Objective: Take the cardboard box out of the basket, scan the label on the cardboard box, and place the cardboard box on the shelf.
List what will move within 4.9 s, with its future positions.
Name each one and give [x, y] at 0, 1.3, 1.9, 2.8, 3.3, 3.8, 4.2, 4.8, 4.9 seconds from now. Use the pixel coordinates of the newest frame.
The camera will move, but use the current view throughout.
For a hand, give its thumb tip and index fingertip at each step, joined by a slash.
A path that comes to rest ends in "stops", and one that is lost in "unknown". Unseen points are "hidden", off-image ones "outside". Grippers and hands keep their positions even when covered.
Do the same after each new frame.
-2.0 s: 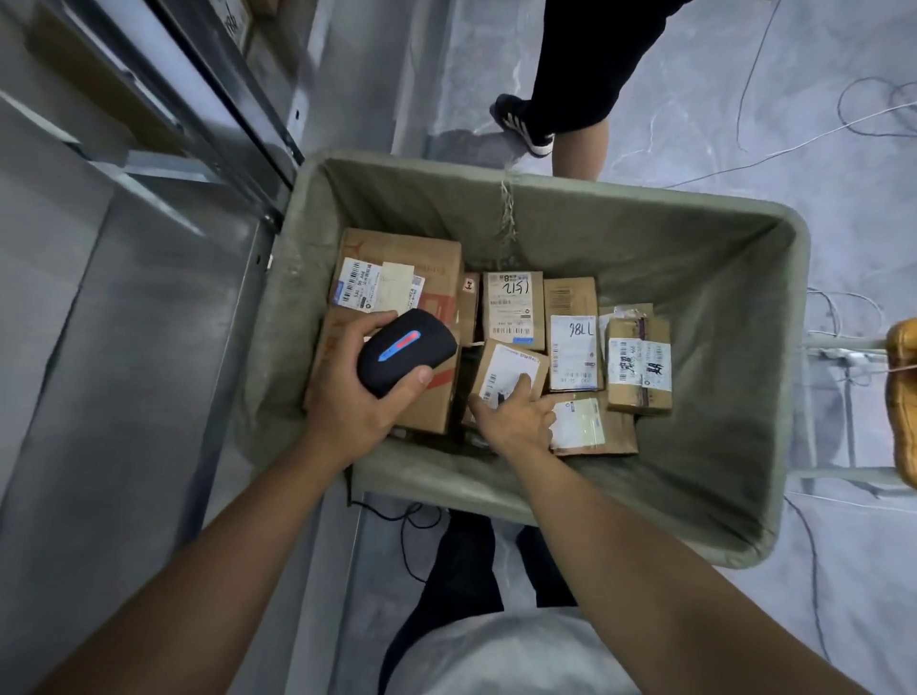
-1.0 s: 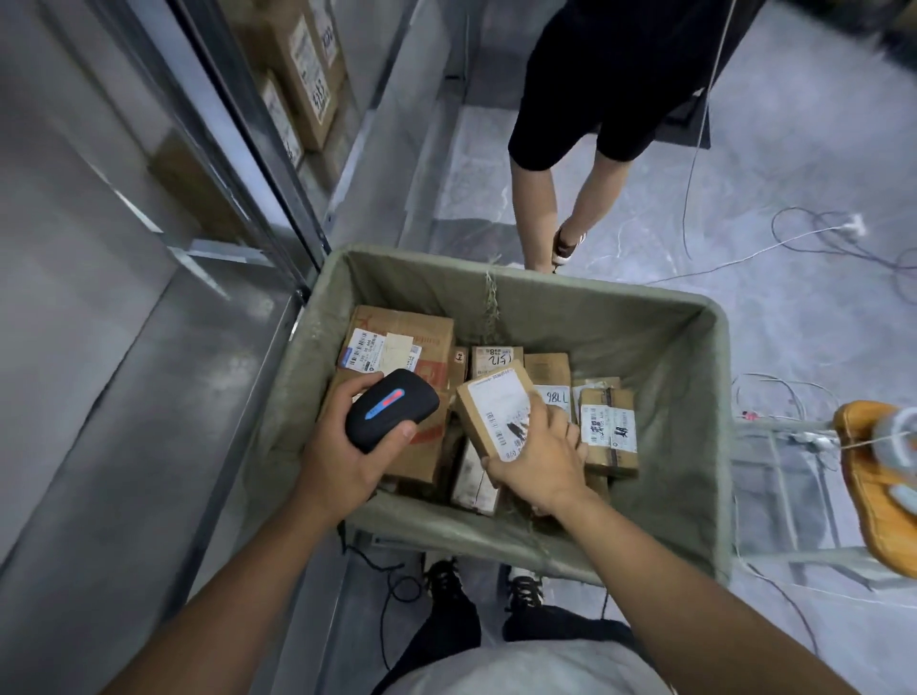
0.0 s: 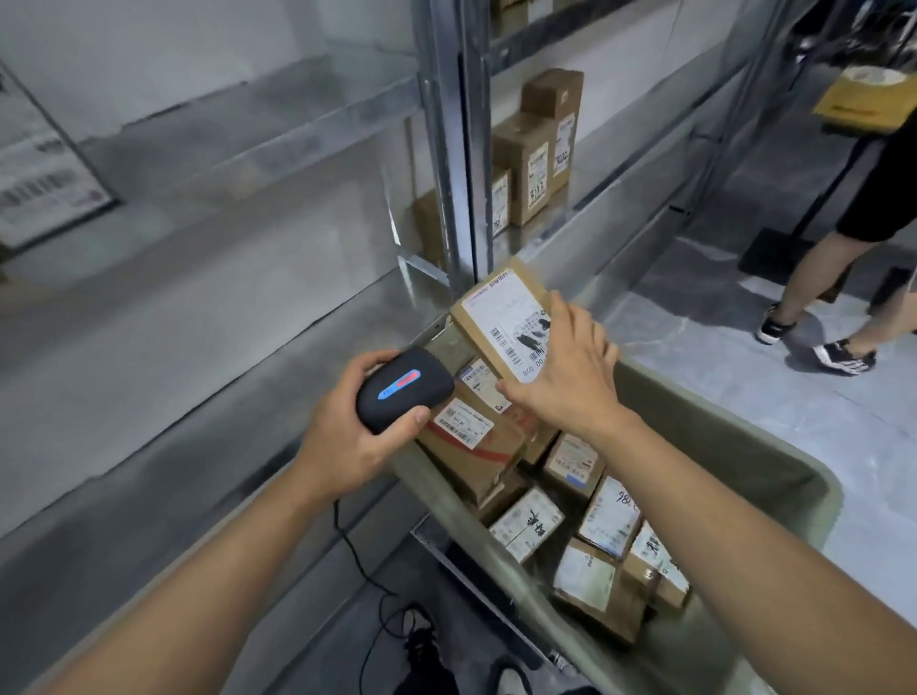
black barcode scanner: [404, 388] [185, 439] [108, 408] outside [4, 396] [166, 386] [318, 423] [457, 407] [478, 403]
cardboard box with scribbled-out white label: [512, 321] [285, 311] [262, 238] [72, 37] [93, 56] [117, 101] stops
left hand: [425, 415]/[401, 355] [218, 471]/[173, 395] [158, 427]/[69, 367] [17, 426]/outside [61, 415]/outside [200, 409]/[151, 349] [344, 446]/[313, 393] [473, 432]/[454, 382] [495, 428]/[477, 378]
right hand: [494, 380]/[553, 291] [314, 384]/[331, 253] [259, 322]/[337, 175] [28, 140]/[169, 31] [73, 163]/[201, 52] [278, 255]/[350, 194] [428, 409]/[474, 358] [511, 475]/[549, 440] [528, 479]/[564, 445]

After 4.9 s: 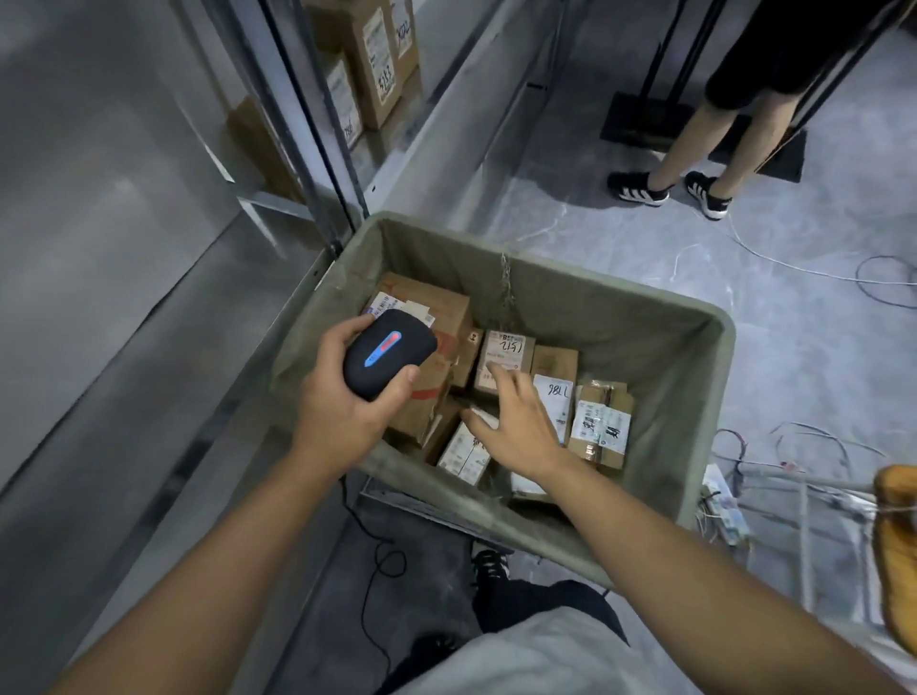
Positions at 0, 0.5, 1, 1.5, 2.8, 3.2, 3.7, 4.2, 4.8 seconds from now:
black barcode scanner: [387, 353] [499, 341] [518, 358] [501, 345] [224, 433] [1, 674] outside outside outside
small cardboard box with dark tape stripe: [600, 426] [600, 426] [605, 418] [590, 389] [317, 354] [192, 458] [127, 554] [143, 577] [101, 555]
left hand: [414, 374]/[376, 324] [516, 361]/[496, 313] [529, 381]/[520, 337] [514, 365]/[501, 324] [269, 457]/[210, 392] [93, 672]/outside outside outside outside
right hand: [464, 409]/[490, 363] [550, 414]/[587, 390] [563, 431]/[625, 428] [562, 418]/[616, 397] [345, 409]/[357, 309] [264, 512]/[238, 400] [224, 590]/[184, 469] [235, 618]/[200, 488] [204, 605]/[164, 459]

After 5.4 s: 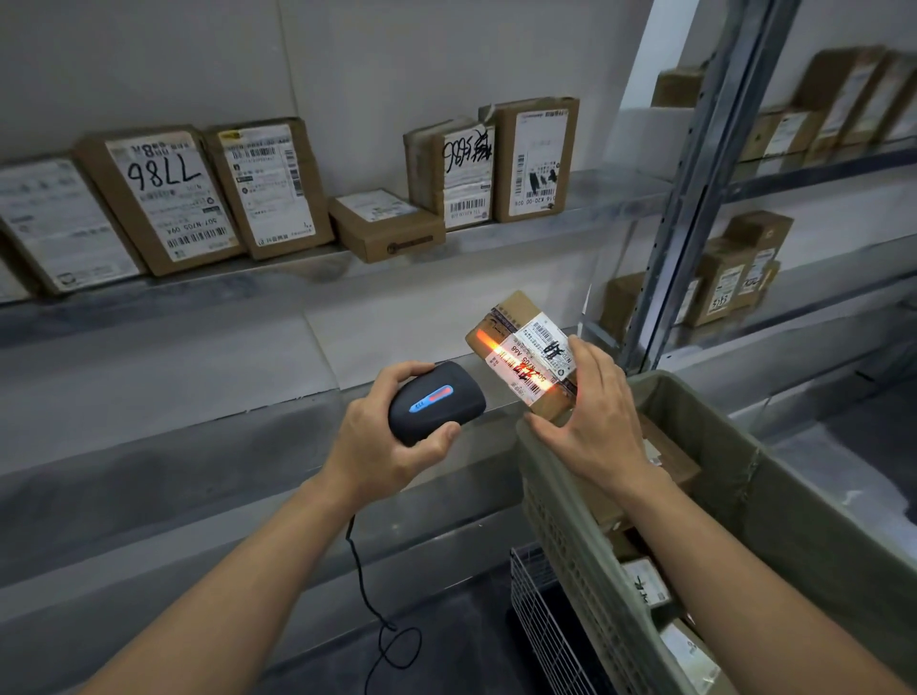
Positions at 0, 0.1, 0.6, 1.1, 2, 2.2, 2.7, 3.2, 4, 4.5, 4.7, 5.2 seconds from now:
black barcode scanner: [434, 403] [436, 394] [455, 354] [468, 324] [528, 279] [525, 288] [526, 291] [561, 295] [655, 411] [721, 458] [734, 468] [717, 485]
small cardboard box with dark tape stripe: [527, 355] [531, 347] [560, 286] [605, 237] [617, 149] [594, 154] [586, 155] [588, 164] stops
left hand: [454, 430]/[431, 368] [457, 422]/[432, 359] [476, 377]/[446, 320] [486, 346]/[462, 299] [544, 295]/[522, 259] [544, 304]/[519, 269] [541, 305]/[520, 271] [576, 310]/[559, 277] [664, 430]/[664, 395] [729, 477]/[730, 443] [742, 487]/[741, 454] [726, 502]/[721, 474]
right hand: [526, 413]/[573, 339] [530, 405]/[579, 332] [543, 341]/[613, 274] [572, 280]/[659, 225] [584, 182]/[653, 145] [569, 193]/[630, 155] [557, 200]/[614, 158] [613, 260]/[651, 228] [768, 501]/[810, 489] [777, 594]/[828, 606] [771, 608]/[821, 625] [718, 602]/[765, 625]

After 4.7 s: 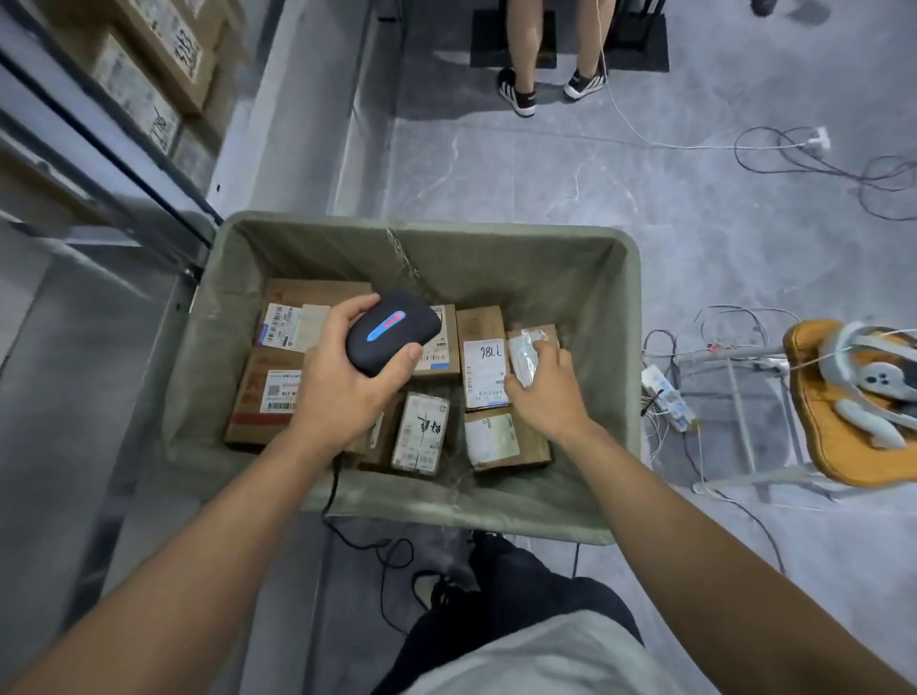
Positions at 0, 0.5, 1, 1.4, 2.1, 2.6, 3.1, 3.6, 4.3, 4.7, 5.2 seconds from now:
black barcode scanner: [390, 331] [394, 335] [398, 338] [393, 332] [367, 359] [257, 420] outside outside hidden outside outside
tall cardboard box marked 7786: [484, 358] [484, 358] [482, 350] [486, 343] [453, 311] [324, 304] [129, 405] [33, 482] outside hidden hidden
left hand: [414, 350]/[381, 301] [414, 347]/[386, 315] [413, 339]/[390, 319] [410, 335]/[386, 312] [397, 377]/[357, 335] [297, 438]/[233, 389] outside outside unknown
right hand: [508, 378]/[536, 345] [475, 392]/[506, 365] [454, 395]/[515, 368] [462, 388]/[522, 358] [458, 373]/[509, 300] [371, 382]/[387, 263] [228, 488]/[195, 329] [159, 575]/[114, 393] outside outside unknown

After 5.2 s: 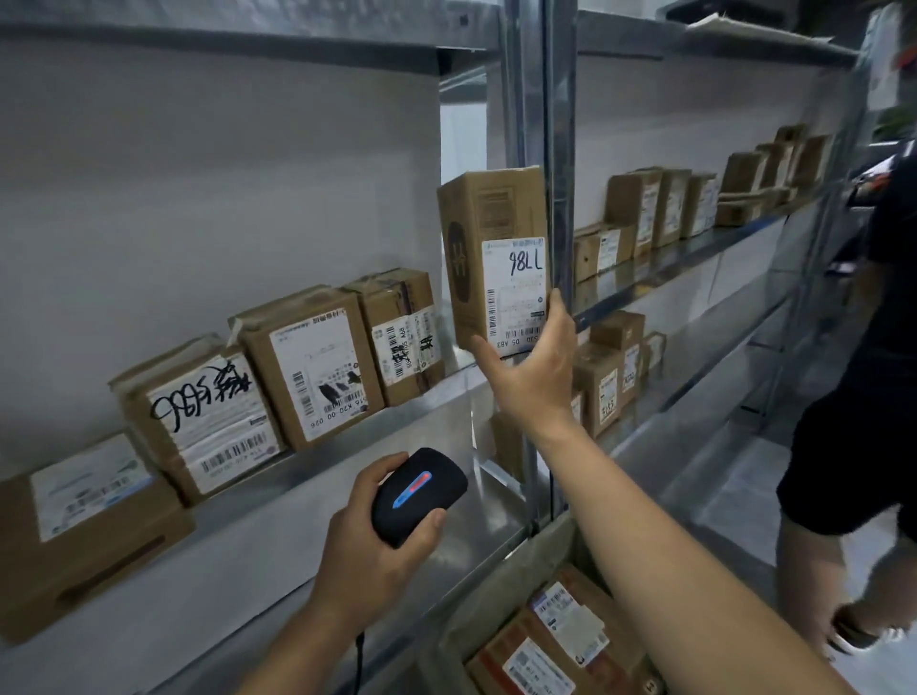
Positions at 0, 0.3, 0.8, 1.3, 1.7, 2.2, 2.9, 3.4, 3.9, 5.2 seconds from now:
black barcode scanner: [418, 494] [424, 493] [428, 500] [476, 499] [519, 579] outside outside [626, 674] [621, 669] [509, 661]
tall cardboard box marked 7786: [500, 262] [475, 286] [461, 288] [462, 311] stops
small cardboard box marked 1512: outside outside outside outside outside outside outside outside outside [591, 632]
left hand: [439, 522]/[410, 464] [444, 517]/[415, 461] [454, 519]/[420, 470] [499, 521]/[470, 472] [539, 611]/[521, 549] outside/[617, 668] outside/[646, 660] [642, 689]/[622, 648] [635, 680]/[620, 652] [534, 688]/[503, 629]
right hand: [474, 335]/[555, 292] [454, 354]/[519, 309] [446, 362]/[497, 312] [537, 404]/[566, 361] [642, 562]/[670, 522] outside outside outside outside outside/[636, 607]

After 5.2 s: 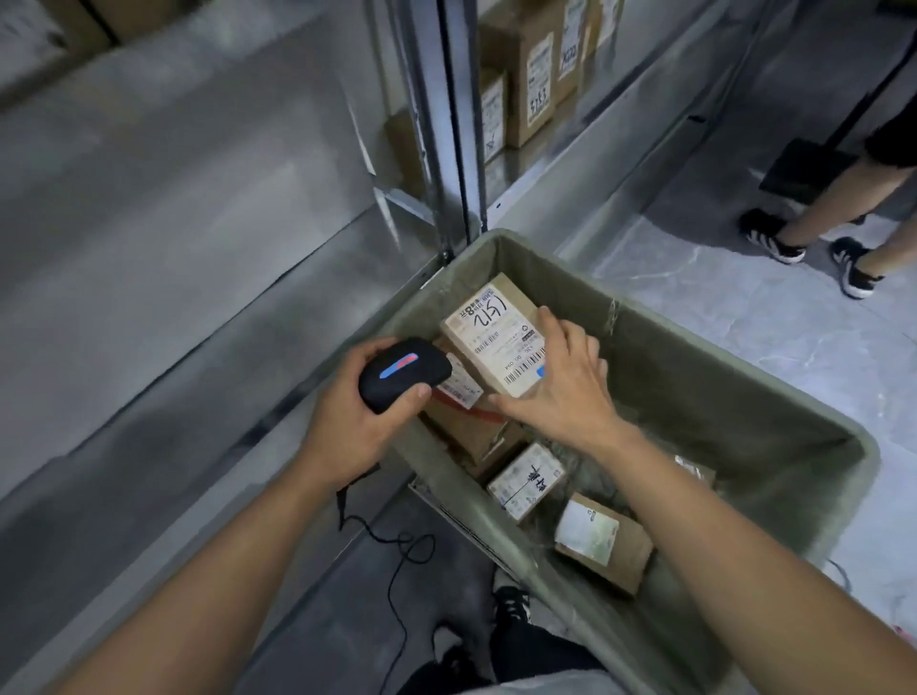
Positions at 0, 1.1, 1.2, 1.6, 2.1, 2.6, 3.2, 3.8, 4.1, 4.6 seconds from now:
black barcode scanner: [404, 373] outside outside outside outside outside outside hidden hidden hidden
small cardboard box marked 1512: [500, 337] outside outside outside outside outside outside outside outside hidden
left hand: [430, 390]/[397, 346] outside outside outside outside outside outside unknown
right hand: [486, 397]/[544, 307] outside outside outside outside outside outside outside outside unknown

